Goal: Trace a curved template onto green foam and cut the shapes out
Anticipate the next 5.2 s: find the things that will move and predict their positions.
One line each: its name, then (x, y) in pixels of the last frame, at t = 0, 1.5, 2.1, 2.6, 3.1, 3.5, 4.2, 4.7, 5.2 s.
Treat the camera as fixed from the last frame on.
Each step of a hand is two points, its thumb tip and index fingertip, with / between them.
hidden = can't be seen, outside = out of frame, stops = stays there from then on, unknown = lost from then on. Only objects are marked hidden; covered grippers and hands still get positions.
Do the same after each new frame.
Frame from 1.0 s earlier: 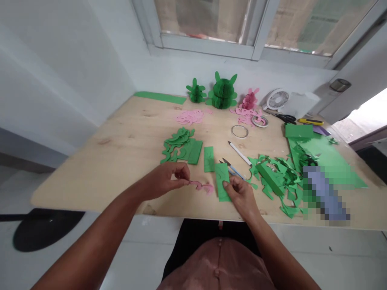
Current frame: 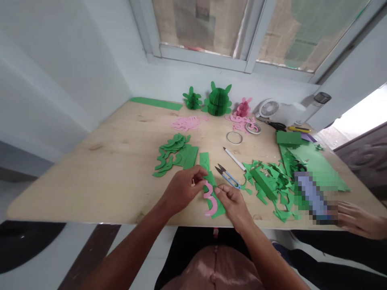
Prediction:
left hand: (204, 182)/(207, 179) (214, 188)/(214, 191) (213, 188)/(213, 195) (213, 185)/(213, 194) (214, 183)/(214, 193) (214, 182)/(215, 189) stops

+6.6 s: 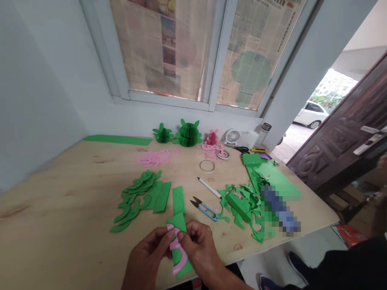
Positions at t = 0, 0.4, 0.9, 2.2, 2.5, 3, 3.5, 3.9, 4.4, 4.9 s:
pink curved template: (178, 248) (177, 242) (186, 228) (186, 230) (183, 237) (182, 242) (183, 242) stops
green foam rectangle: (180, 246) (179, 241) (188, 228) (187, 232) (185, 237) (183, 241) (185, 241) stops
left hand: (180, 232)/(176, 235) (176, 234)/(176, 230) (179, 248)/(182, 250) (182, 251)/(184, 252) (177, 231)/(180, 226) (179, 224)/(180, 232) (179, 223)/(182, 232) (180, 223)/(182, 232) (181, 224)/(183, 229) (181, 224)/(183, 228)
right hand: (177, 232)/(185, 246) (179, 228)/(187, 241) (188, 221)/(191, 232) (189, 224)/(189, 234) (187, 229)/(186, 236) (185, 233)/(185, 243) (186, 232)/(185, 242) (187, 231)/(187, 245) stops

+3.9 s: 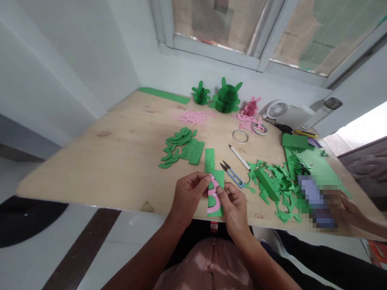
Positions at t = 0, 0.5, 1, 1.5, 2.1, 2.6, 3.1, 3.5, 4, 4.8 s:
left hand: (214, 178)/(214, 185) (214, 179)/(215, 184) (214, 179)/(215, 183) (215, 180)/(215, 184) (212, 191)/(214, 195) (214, 192)/(215, 195) (213, 189)/(214, 196) stops

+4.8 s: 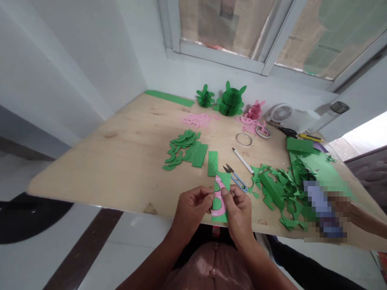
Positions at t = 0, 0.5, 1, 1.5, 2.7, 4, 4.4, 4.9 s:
left hand: (216, 196)/(217, 203) (216, 196)/(217, 203) (217, 195)/(217, 201) (215, 194)/(217, 196) (215, 184)/(214, 188) (212, 196)/(212, 202) stops
right hand: (223, 190)/(222, 198) (223, 189)/(221, 198) (223, 189)/(221, 196) (221, 189)/(219, 197) (218, 193)/(216, 201) (219, 191)/(218, 199) (215, 192)/(217, 202) (216, 193)/(215, 201)

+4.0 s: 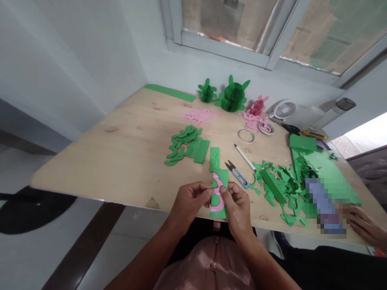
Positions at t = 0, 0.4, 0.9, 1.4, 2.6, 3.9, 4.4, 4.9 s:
right hand: (221, 187)/(220, 195) (218, 188)/(219, 198) (218, 188)/(217, 197) (218, 189)/(220, 200) (216, 191)/(218, 203) (214, 192)/(215, 202) (216, 192)/(222, 203) (216, 191)/(221, 204)

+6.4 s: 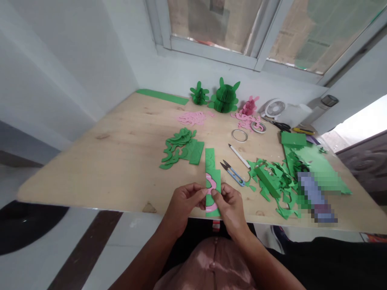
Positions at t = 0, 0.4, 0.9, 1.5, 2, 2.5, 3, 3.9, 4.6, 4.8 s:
pink curved template: (212, 192) (211, 193) (211, 193) (210, 192) (205, 191) stops
green foam rectangle: (213, 193) (212, 195) (213, 195) (211, 195) (207, 193) stops
left hand: (210, 191)/(210, 196) (210, 192)/(208, 198) (211, 192)/(209, 199) (209, 193)/(208, 198) (204, 192)/(202, 195) stops
right hand: (212, 190)/(218, 202) (212, 191)/(219, 202) (212, 191)/(215, 202) (212, 190)/(214, 202) (211, 188)/(210, 197) (211, 187)/(209, 194) (222, 184)/(232, 168) (234, 171)/(232, 163) (243, 159)/(238, 155) (239, 166)/(237, 162)

